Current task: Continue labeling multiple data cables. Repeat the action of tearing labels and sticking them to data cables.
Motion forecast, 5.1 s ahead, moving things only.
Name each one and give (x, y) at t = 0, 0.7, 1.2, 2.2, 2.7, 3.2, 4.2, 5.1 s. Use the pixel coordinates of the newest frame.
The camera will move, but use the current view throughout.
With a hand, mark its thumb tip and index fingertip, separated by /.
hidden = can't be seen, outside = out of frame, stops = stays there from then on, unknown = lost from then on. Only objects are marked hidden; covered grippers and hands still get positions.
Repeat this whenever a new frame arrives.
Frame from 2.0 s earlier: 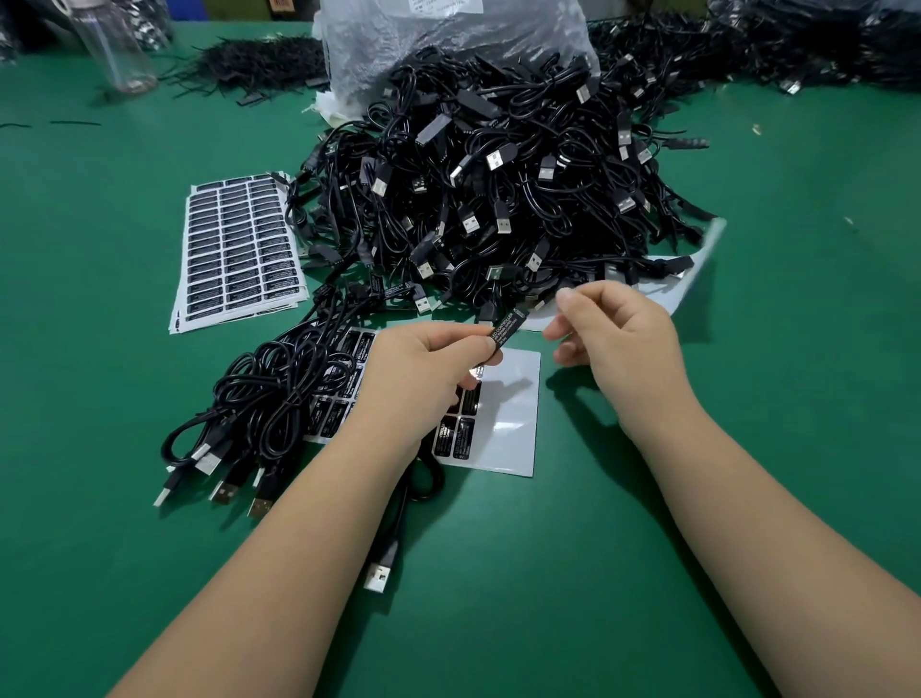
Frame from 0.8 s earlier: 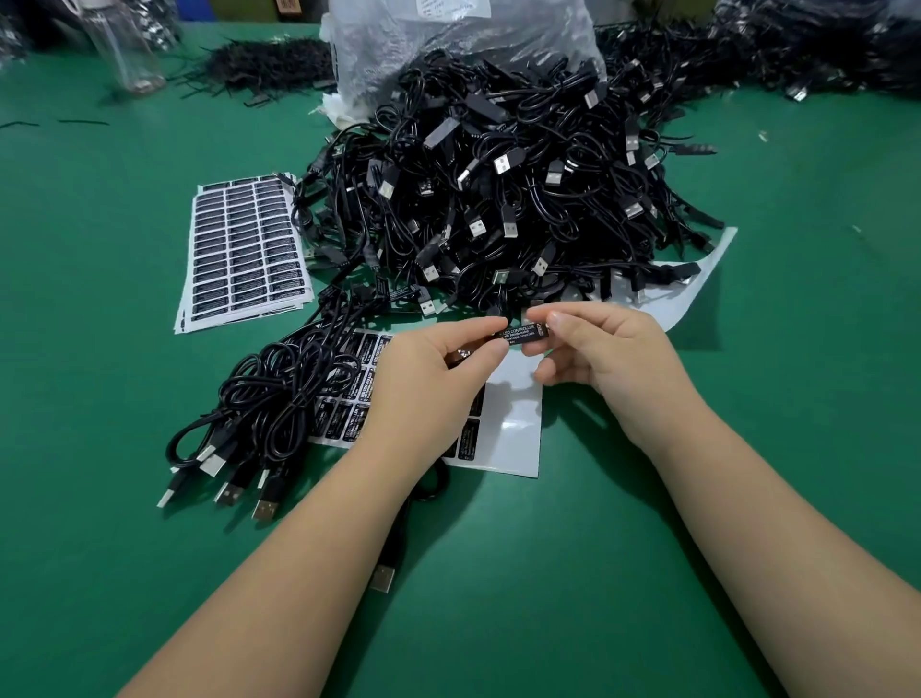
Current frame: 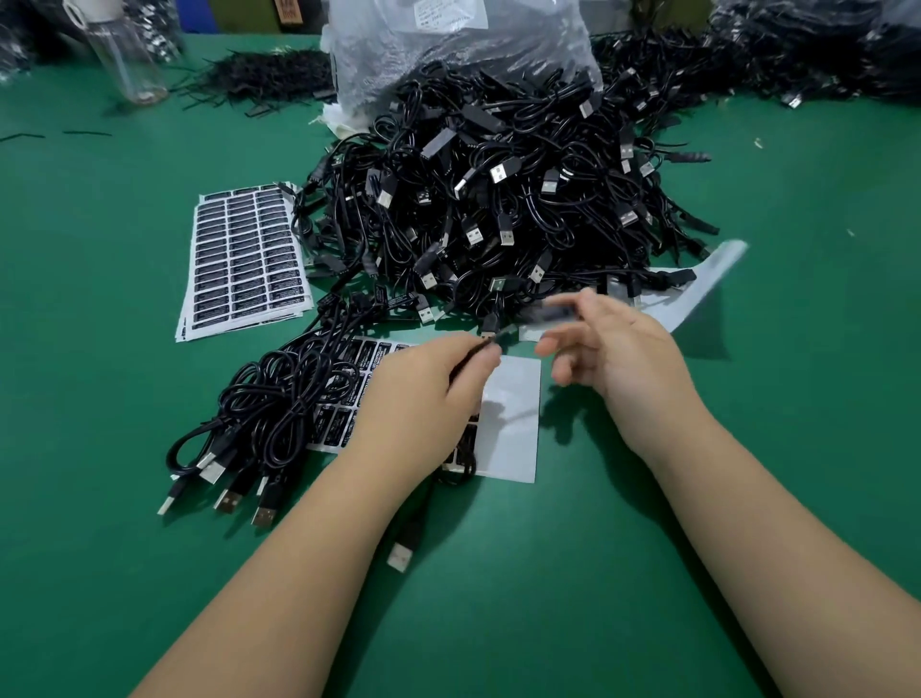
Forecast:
bundled black USB cable: (452, 463) (286, 429) (290, 414) (299, 387) stops
partly used sheet of black labels: (443, 413) (424, 400) (434, 401) (439, 423) (443, 424) stops
small black printed label: hidden (475, 371) (475, 371) (475, 371) (475, 371) (476, 383) (478, 392) (501, 355)
left hand: (492, 341)/(487, 371) (367, 318)/(324, 265) (454, 360)/(456, 304) (482, 383)/(475, 347) (482, 375)/(477, 346) (480, 375)/(475, 341) (482, 380)/(474, 349) (505, 361)/(501, 328)
right hand: (575, 291)/(541, 304) (490, 400)/(489, 371) (471, 404)/(472, 353) (484, 377)/(479, 355) (486, 364)/(476, 355) (488, 364)/(471, 355) (494, 376)/(487, 378) (511, 366)/(521, 371)

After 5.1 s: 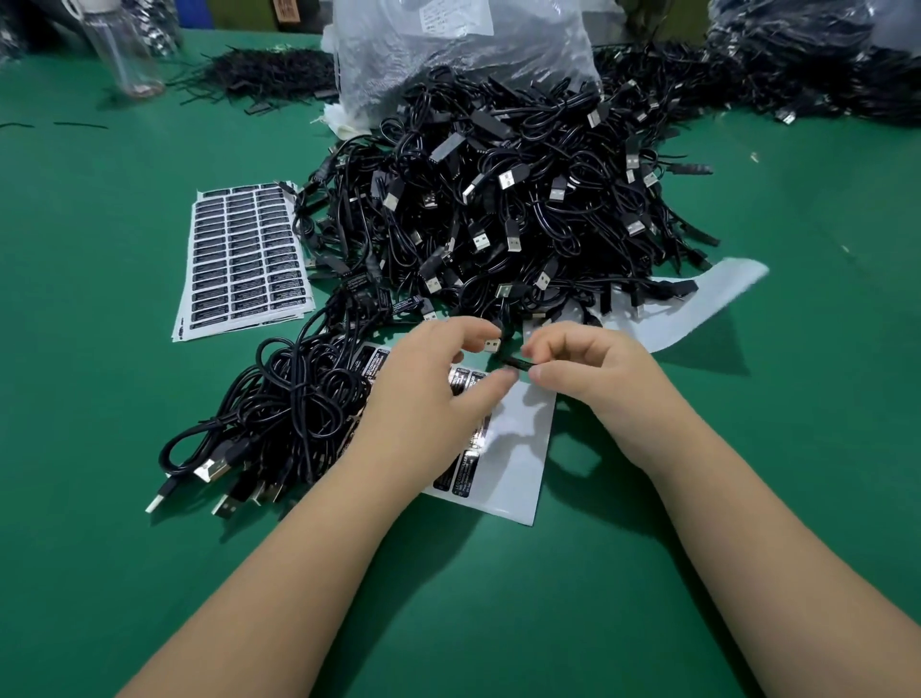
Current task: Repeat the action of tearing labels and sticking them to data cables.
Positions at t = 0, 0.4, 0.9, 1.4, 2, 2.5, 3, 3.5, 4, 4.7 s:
bundled black USB cable: hidden hidden hidden (498, 313) (501, 331) (516, 335) (472, 385) (491, 450) (450, 460) (436, 459)
small black printed label: (518, 364) (521, 358) (600, 303) (717, 250) (673, 230) (609, 230) (580, 255) (672, 225) (600, 244) (581, 286)
left hand: (514, 368)/(509, 334) (510, 361)/(511, 363) (508, 387)/(508, 350) (524, 401)/(511, 341) (482, 331)/(491, 322) (498, 350)/(508, 319) (481, 319)/(506, 334) (537, 394)/(559, 417) (499, 342)/(527, 371) (519, 365)/(532, 328)
right hand: (520, 373)/(531, 379) (515, 370)/(518, 338) (601, 328)/(588, 304) (597, 312)/(718, 241) (562, 326)/(651, 227) (530, 345)/(586, 239) (519, 373)/(544, 259) (560, 311)/(661, 219) (532, 348)/(583, 251) (546, 343)/(562, 279)

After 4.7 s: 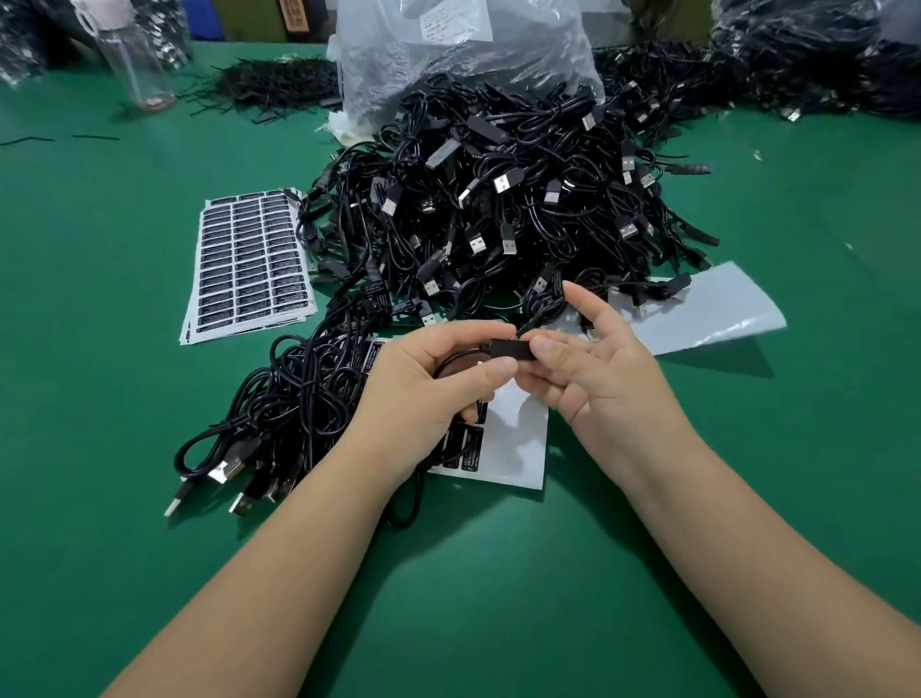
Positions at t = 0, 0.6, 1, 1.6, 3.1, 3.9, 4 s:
small black printed label: (561, 286) (537, 347) (514, 358) (520, 359) (513, 362) (496, 366) (495, 366)
left hand: (511, 365)/(522, 329) (504, 362)/(526, 338) (507, 375)/(518, 349) (503, 371)/(521, 341) (504, 371)/(516, 344) (484, 369)/(502, 354) (484, 368)/(499, 354)
right hand: (537, 343)/(555, 281) (536, 340)/(524, 349) (524, 355)/(505, 359) (522, 358)/(508, 358) (507, 356)/(510, 369) (495, 365)/(501, 370) (496, 364)/(500, 370)

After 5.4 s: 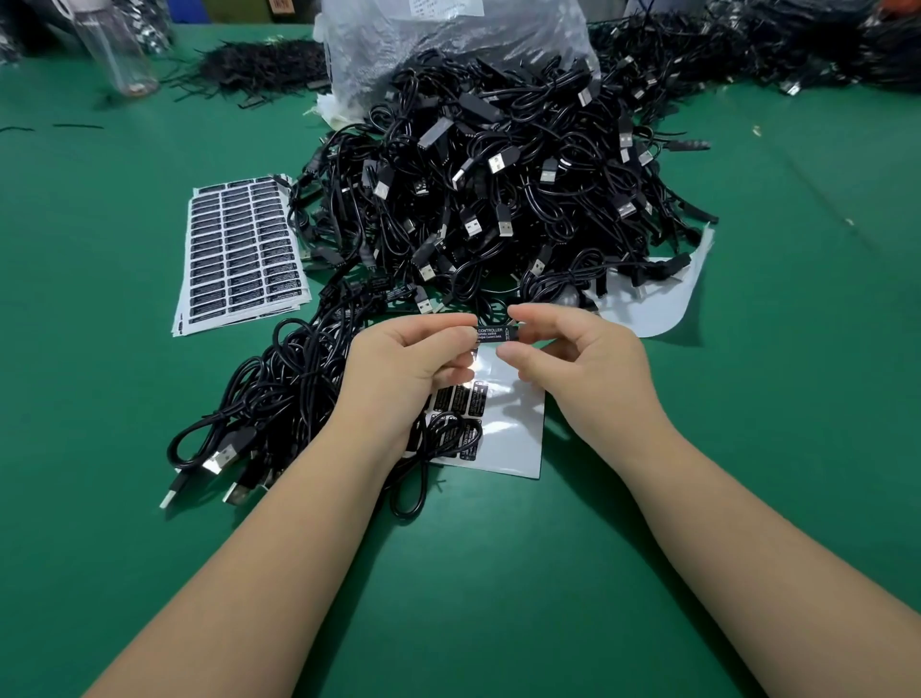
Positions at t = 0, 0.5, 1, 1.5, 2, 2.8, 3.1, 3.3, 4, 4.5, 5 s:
bundled black USB cable: (432, 443) (433, 444) (452, 443) stops
small black printed label: (494, 332) (498, 335) (508, 334) (496, 324) (504, 326) (504, 329) (498, 325) (499, 318) (513, 329) stops
left hand: (472, 333)/(485, 320) (480, 336)/(489, 324) (507, 344)/(512, 316) (485, 331)/(493, 318) (495, 333)/(500, 324) (497, 336)/(504, 325) (489, 329)/(497, 317) (480, 321)/(494, 314) (502, 332)/(513, 310) (501, 333)/(501, 311) (502, 334)/(508, 312)
right hand: (494, 344)/(505, 301) (491, 341)/(504, 311) (513, 322)/(511, 323) (499, 331)/(501, 334) (513, 316)/(520, 324) (515, 319)/(520, 328) (520, 303)/(560, 333) (561, 285)/(557, 278) (507, 336)/(510, 318) (523, 332)/(523, 313) (528, 329)/(516, 319)

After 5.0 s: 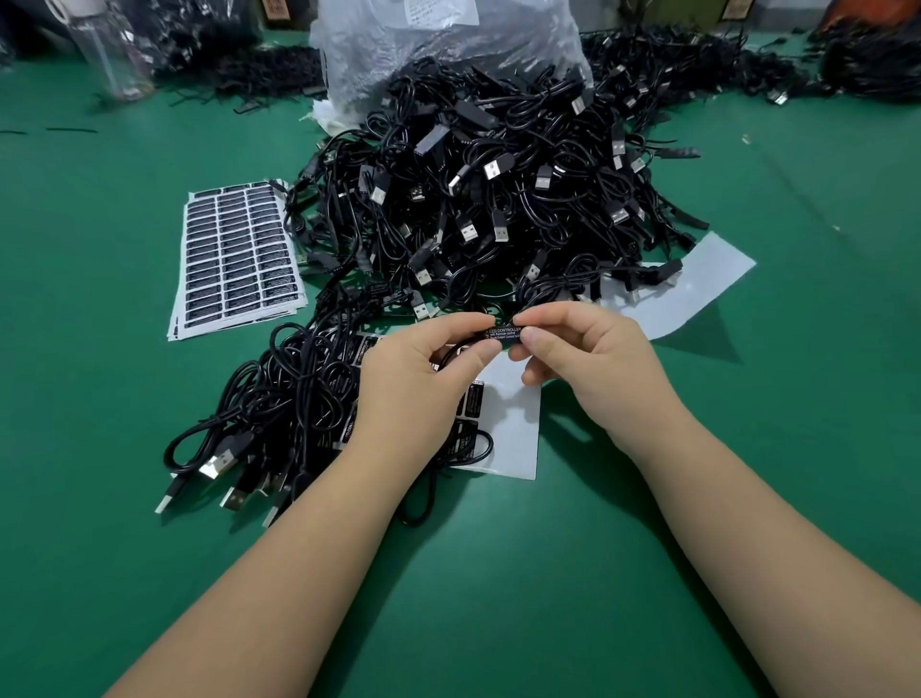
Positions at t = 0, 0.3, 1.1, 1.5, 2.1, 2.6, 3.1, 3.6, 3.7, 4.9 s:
bundled black USB cable: (446, 452) (449, 451) (299, 417) hidden hidden hidden hidden hidden hidden hidden
small black printed label: hidden hidden (472, 401) (472, 401) (472, 401) (472, 401) (473, 402) (473, 401) (473, 401) (490, 392)
left hand: (498, 338)/(504, 316) (502, 338)/(508, 318) (355, 297)/(304, 295) (449, 338)/(432, 282) (478, 410)/(458, 362) (478, 409)/(458, 362) (479, 410)/(461, 359) (480, 409)/(466, 349) (480, 408)/(468, 349) (478, 405)/(492, 353)
right hand: (524, 333)/(512, 323) (515, 326)/(513, 316) (460, 394)/(467, 376) (459, 381)/(466, 378) (463, 379)/(465, 375) (462, 382)/(464, 374) (468, 375)/(468, 368) (461, 376)/(462, 369) (463, 377)/(465, 372) (493, 382)/(493, 399)

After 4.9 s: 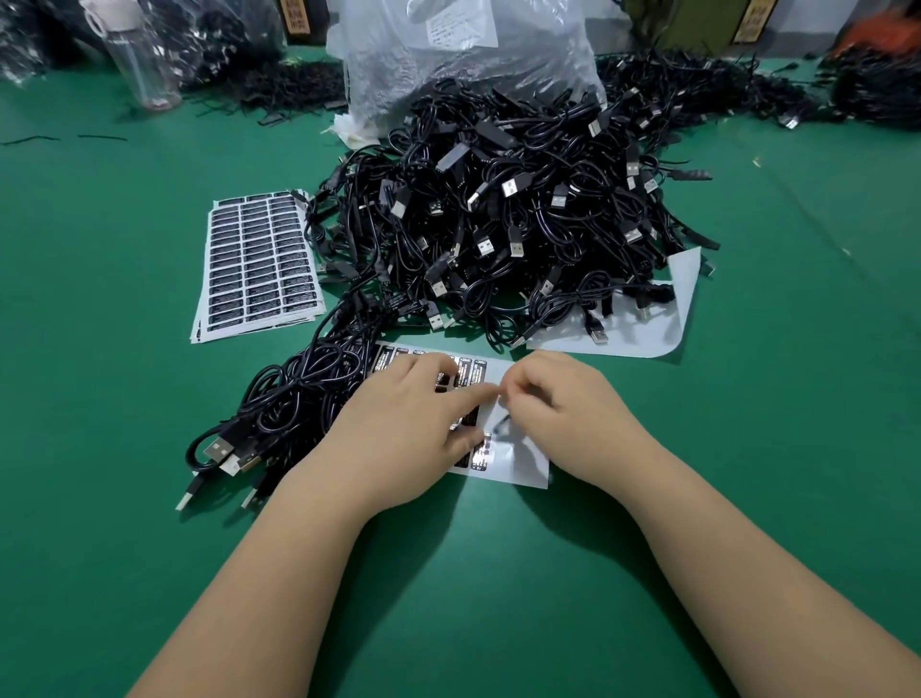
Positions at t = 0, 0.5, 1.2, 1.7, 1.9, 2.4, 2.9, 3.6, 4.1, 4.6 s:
bundled black USB cable: hidden (478, 157) (504, 150) (529, 169) (516, 241) (453, 428) (438, 434) (517, 322) (513, 327) (515, 330)
partly used sheet of black labels: (453, 413) (454, 412) (474, 414) stops
small black printed label: (502, 403) (517, 371) (551, 339) (583, 321) (619, 316) (618, 329) (556, 312) (556, 308) (536, 322) (533, 327)
left hand: (490, 416)/(504, 365) (483, 420)/(504, 383) (484, 198)/(474, 143) (499, 186)/(501, 215) (510, 244)/(517, 233) (470, 280)/(489, 314) (495, 319)/(518, 324) (525, 328)/(526, 296) (525, 337)/(525, 311) (529, 342)/(523, 310)
right hand: (505, 394)/(505, 410) (527, 364)/(519, 365) (547, 334)/(549, 337) (569, 326)/(558, 322) (601, 312)/(605, 315) (631, 330)/(600, 328) (563, 320)/(569, 312) (562, 306)/(567, 302) (546, 317)/(552, 313) (545, 319)/(549, 317)

